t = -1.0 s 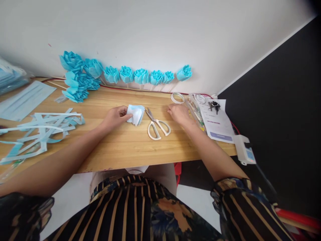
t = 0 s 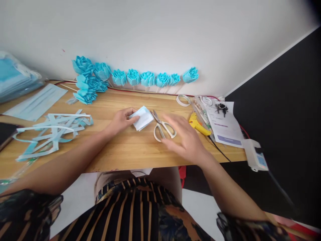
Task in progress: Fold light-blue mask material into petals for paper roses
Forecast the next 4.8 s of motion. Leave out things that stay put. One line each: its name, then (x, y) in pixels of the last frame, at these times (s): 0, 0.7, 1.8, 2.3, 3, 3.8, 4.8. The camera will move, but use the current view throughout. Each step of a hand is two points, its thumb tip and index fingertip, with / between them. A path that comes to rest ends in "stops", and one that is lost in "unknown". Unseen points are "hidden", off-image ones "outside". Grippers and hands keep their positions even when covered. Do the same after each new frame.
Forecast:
stack of light-blue mask pieces: (142, 118) (141, 120) (141, 122) (143, 116) (140, 115) (144, 121) (146, 124)
white-handled scissors: (160, 125) (161, 123) (172, 119) stops
left hand: (141, 118)/(139, 117) (141, 118)/(139, 119) (140, 119)/(141, 110) (143, 122)/(140, 103) (139, 115)/(134, 102) (142, 119)/(139, 106) (144, 128)/(146, 129)
right hand: (163, 138)/(158, 115) (162, 126)/(160, 115) (146, 116)/(142, 108) (149, 111)/(149, 102) (142, 119)/(142, 105) (146, 119)/(143, 110) (182, 100)/(180, 101)

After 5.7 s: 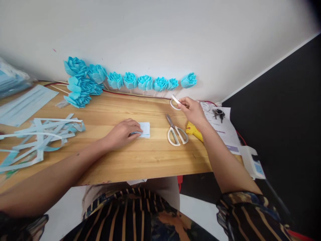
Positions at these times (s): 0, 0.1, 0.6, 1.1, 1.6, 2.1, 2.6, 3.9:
white-handled scissors: (174, 129) (174, 129) (174, 129) (174, 129) (174, 129) (174, 129) (174, 129) (166, 129)
thin white tape roll: (177, 102) (164, 110) (142, 118) (143, 116) (139, 118) (139, 118) (140, 114) (131, 103)
left hand: (140, 134)/(142, 134) (140, 129)/(143, 126) (132, 116)/(139, 118) (132, 119)/(136, 129) (136, 124)/(137, 125) (137, 125)/(136, 129) (136, 121)/(133, 127) (127, 115)/(132, 114)
right hand: (178, 105)/(177, 103) (174, 103)/(171, 105) (151, 109)/(148, 109) (154, 116)/(149, 113) (150, 119)/(143, 115) (147, 121)/(141, 117) (178, 107)/(179, 104) (182, 141)/(162, 127)

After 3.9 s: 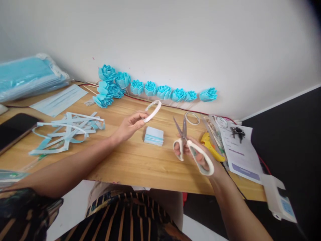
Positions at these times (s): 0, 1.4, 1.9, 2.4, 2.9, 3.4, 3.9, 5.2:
white-handled scissors: (185, 142) (159, 135) (161, 135) (156, 147) (163, 135) (162, 135) (162, 135) (154, 149)
left hand: (147, 121)/(150, 120) (147, 127)/(151, 116) (149, 123)/(152, 123) (146, 117)/(150, 121) (142, 113)/(145, 123) (148, 119)/(147, 128) (149, 122)/(147, 130) (148, 117)/(147, 124)
right hand: (199, 157)/(178, 138) (169, 140)/(151, 134) (168, 139)/(152, 134) (162, 157)/(147, 145) (169, 139)/(155, 135) (169, 141)/(154, 135) (169, 140)/(154, 135) (158, 159)/(148, 150)

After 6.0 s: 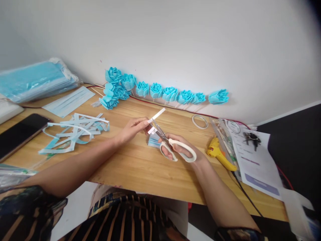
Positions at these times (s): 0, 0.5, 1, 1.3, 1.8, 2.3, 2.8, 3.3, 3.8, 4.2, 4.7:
white-handled scissors: (168, 141) (168, 140) (168, 140) (167, 140) (157, 153) (169, 141) (165, 143) (164, 144) (165, 139) (167, 139) (171, 139)
thin white tape roll: (157, 116) (157, 116) (159, 116) (159, 114) (156, 116) (154, 113) (159, 117) (161, 118) (164, 123) (163, 122) (164, 125)
left hand: (150, 121)/(151, 130) (152, 124)/(151, 134) (150, 125)/(157, 126) (152, 125)/(156, 127) (152, 120)/(153, 125) (147, 115)/(150, 124) (152, 125)/(153, 131) (154, 129)/(155, 131) (158, 136)/(156, 136) (157, 136)/(157, 134) (158, 132)/(156, 137)
right hand: (174, 145)/(159, 142) (174, 145)/(160, 142) (173, 143)/(159, 142) (170, 144)/(159, 141) (156, 162)/(150, 153) (180, 150)/(159, 143) (173, 149)/(155, 146) (171, 151)/(154, 147) (174, 146)/(156, 144) (175, 144)/(158, 144) (179, 142)/(163, 144)

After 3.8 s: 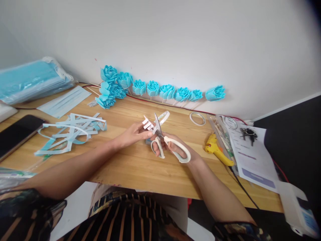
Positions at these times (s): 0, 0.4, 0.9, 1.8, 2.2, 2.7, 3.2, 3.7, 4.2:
white-handled scissors: (162, 137) (164, 136) (168, 136) (171, 131) (165, 137) stops
thin white tape roll: (161, 120) (160, 120) (162, 123) (152, 110) (150, 108) (150, 109) (150, 110) (151, 110) (153, 112)
left hand: (155, 134)/(154, 134) (154, 133)/(155, 132) (155, 130)/(153, 135) (145, 114)/(147, 123) (142, 111)/(145, 121) (142, 112)/(147, 122) (140, 112)/(146, 124) (140, 118)/(149, 123) (142, 120)/(149, 123)
right hand: (171, 143)/(153, 142) (172, 141)/(156, 141) (176, 139)/(160, 141) (181, 136)/(161, 135) (171, 141)/(155, 140) (169, 144)/(155, 142) stops

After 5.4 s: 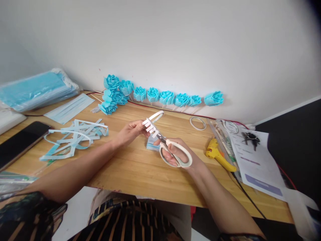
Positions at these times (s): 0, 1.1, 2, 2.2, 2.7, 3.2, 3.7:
white-handled scissors: (165, 142) (164, 141) (162, 144) (162, 144) (163, 142) (170, 136) (170, 138)
thin white tape roll: (155, 118) (155, 116) (147, 114) (148, 114) (148, 114) (144, 111) (145, 113)
left hand: (144, 124)/(148, 131) (147, 125)/(147, 132) (140, 116)/(144, 126) (141, 116)/(143, 125) (140, 116)/(144, 125) (136, 112)/(143, 121) (139, 116)/(146, 120)
right hand: (168, 144)/(155, 146) (173, 144)/(154, 145) (169, 150)/(151, 147) (169, 150)/(151, 146) (173, 149)/(152, 145) (178, 140)/(157, 136) (179, 143)/(160, 137)

